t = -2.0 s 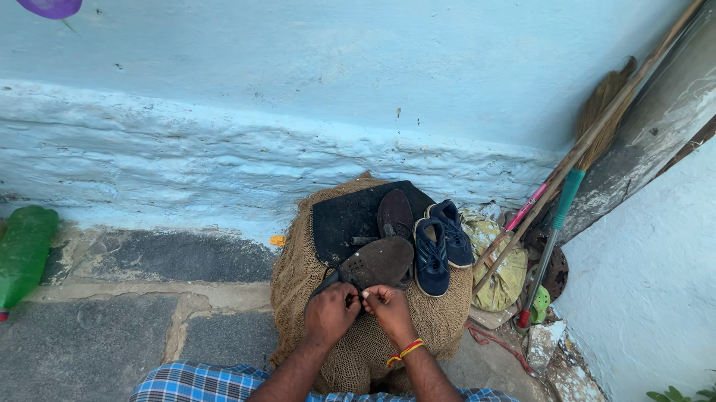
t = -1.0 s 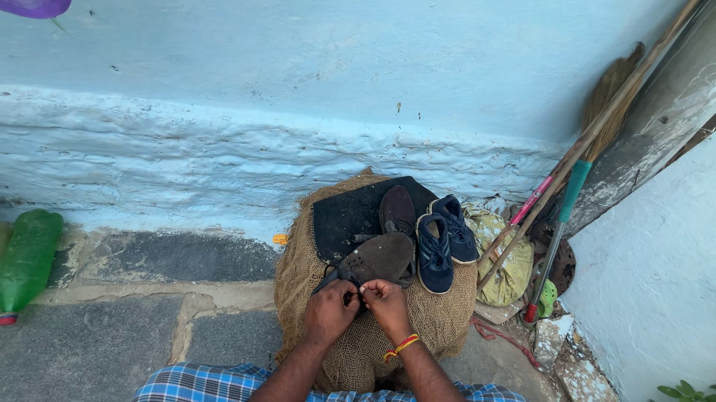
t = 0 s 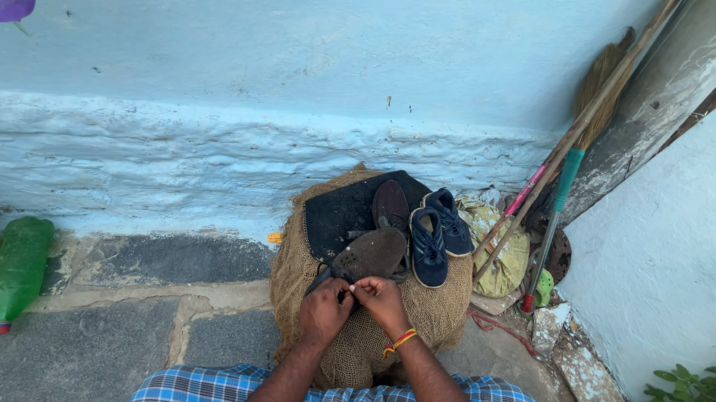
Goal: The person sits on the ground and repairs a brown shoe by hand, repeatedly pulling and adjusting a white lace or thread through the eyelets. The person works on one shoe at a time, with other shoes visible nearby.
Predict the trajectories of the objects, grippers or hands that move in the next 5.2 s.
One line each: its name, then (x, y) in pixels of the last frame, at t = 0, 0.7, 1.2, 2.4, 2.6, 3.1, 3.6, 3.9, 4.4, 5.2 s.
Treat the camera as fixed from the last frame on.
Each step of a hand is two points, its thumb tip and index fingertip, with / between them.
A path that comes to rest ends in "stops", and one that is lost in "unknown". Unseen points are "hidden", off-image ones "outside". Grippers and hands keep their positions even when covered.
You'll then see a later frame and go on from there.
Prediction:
left hand: (348, 295)/(344, 289) (348, 296)/(346, 286) (349, 297)/(348, 288) (339, 293)/(342, 273) stops

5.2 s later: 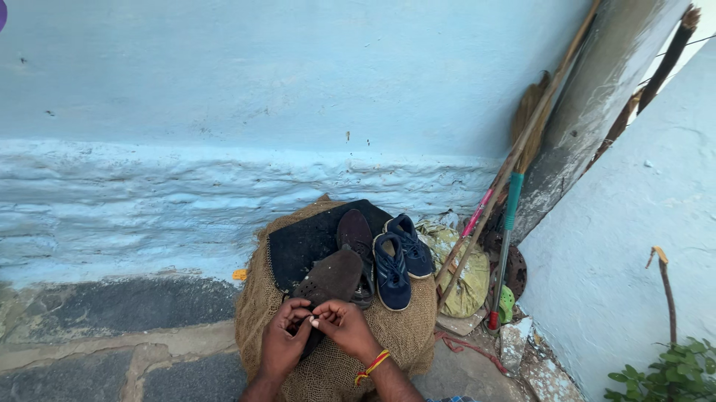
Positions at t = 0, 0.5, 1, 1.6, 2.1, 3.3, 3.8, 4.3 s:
brown suede lace-up shoe: (327, 287) (322, 288) (319, 284) (319, 287) (317, 289) (312, 289) stops
left hand: (313, 318)/(309, 302) (316, 323)/(312, 305) (318, 321)/(316, 307) (322, 322)/(323, 313) (326, 324)/(327, 315) (332, 332)/(327, 329) (338, 335)/(335, 328) (340, 339)/(344, 326)
right hand: (313, 322)/(314, 315) (323, 319)/(323, 319) (323, 318)/(321, 312) (327, 314)/(331, 319) (334, 310)/(337, 330) (337, 334)/(336, 323) (339, 330)/(341, 333) (345, 327)/(345, 334)

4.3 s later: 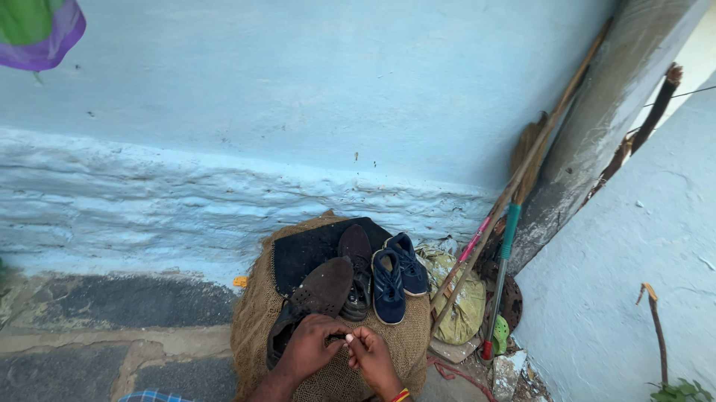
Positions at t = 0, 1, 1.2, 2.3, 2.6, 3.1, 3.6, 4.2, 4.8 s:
left hand: (344, 343)/(348, 332) (342, 336)/(341, 335) (342, 334)/(343, 331) (329, 330)/(326, 325) (319, 327)/(315, 321) (340, 326)/(345, 322) (338, 329)/(337, 326) (311, 319)/(310, 317) (310, 324)/(308, 321)
right hand: (348, 335)/(347, 342) (356, 329)/(354, 340) (356, 329)/(351, 338) (343, 330)/(348, 333) (346, 328)/(348, 337) (340, 331)/(343, 333) (343, 325)/(344, 334) (328, 332)/(330, 334) (322, 326)/(324, 327)

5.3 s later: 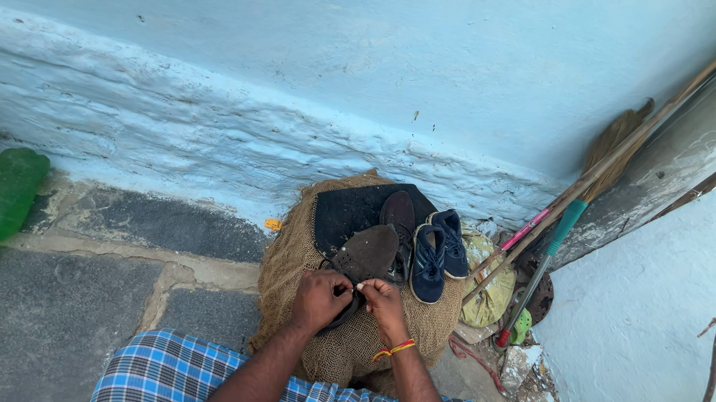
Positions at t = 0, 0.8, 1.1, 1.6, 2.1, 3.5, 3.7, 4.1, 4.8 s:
right hand: (360, 286)/(360, 290) (359, 288)/(358, 290) (359, 286)/(356, 288) (356, 288)/(354, 287) (357, 286)/(354, 284) (351, 290)/(351, 287) (351, 289)/(349, 287) (354, 289)/(353, 286) (348, 293)/(352, 288)

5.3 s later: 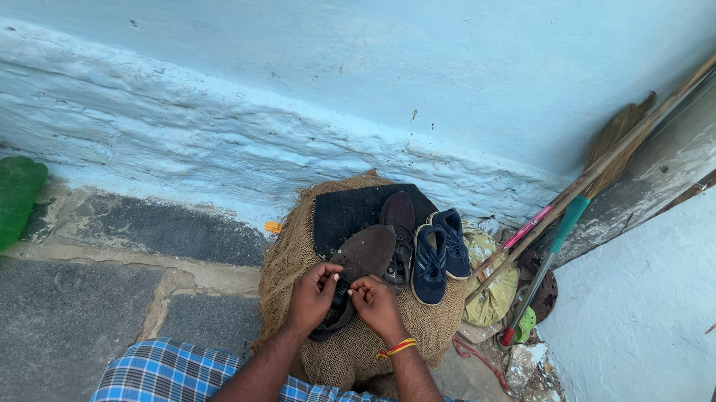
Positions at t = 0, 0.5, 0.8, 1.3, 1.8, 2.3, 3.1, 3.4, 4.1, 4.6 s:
left hand: (336, 277)/(340, 271) (357, 287)/(358, 271) (348, 283)/(347, 280) (347, 277)/(346, 275) (358, 286)/(356, 268) (356, 287)/(354, 283) (358, 284)/(359, 278) (355, 283)/(355, 280) (351, 279)/(350, 277) (347, 270)/(340, 291)
right hand: (352, 295)/(353, 292) (363, 280)/(360, 278) (366, 286)/(363, 279) (378, 275)/(372, 278) (371, 280)/(365, 277) (367, 281)/(364, 276) (365, 281)/(360, 280) (363, 281)/(356, 280) (358, 278)/(352, 284) (349, 289)/(348, 284)

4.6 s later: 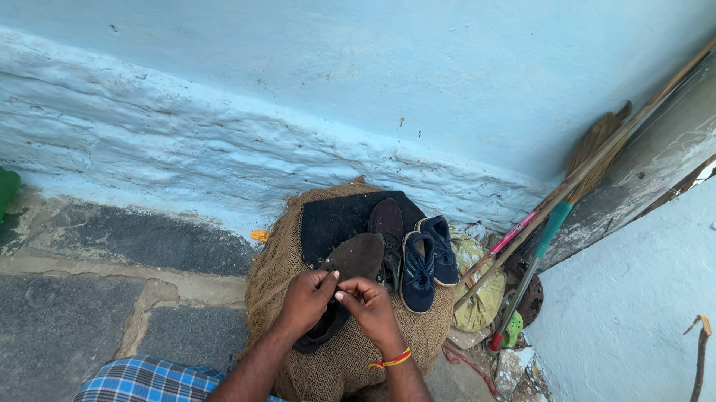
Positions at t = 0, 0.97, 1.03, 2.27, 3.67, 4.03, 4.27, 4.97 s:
left hand: (336, 276)/(330, 297) (339, 283)/(335, 283) (339, 282)/(334, 285) (338, 286)/(343, 276) (334, 274)/(326, 296) (334, 276)/(336, 270) (341, 285)/(345, 277) (339, 277)/(334, 292)

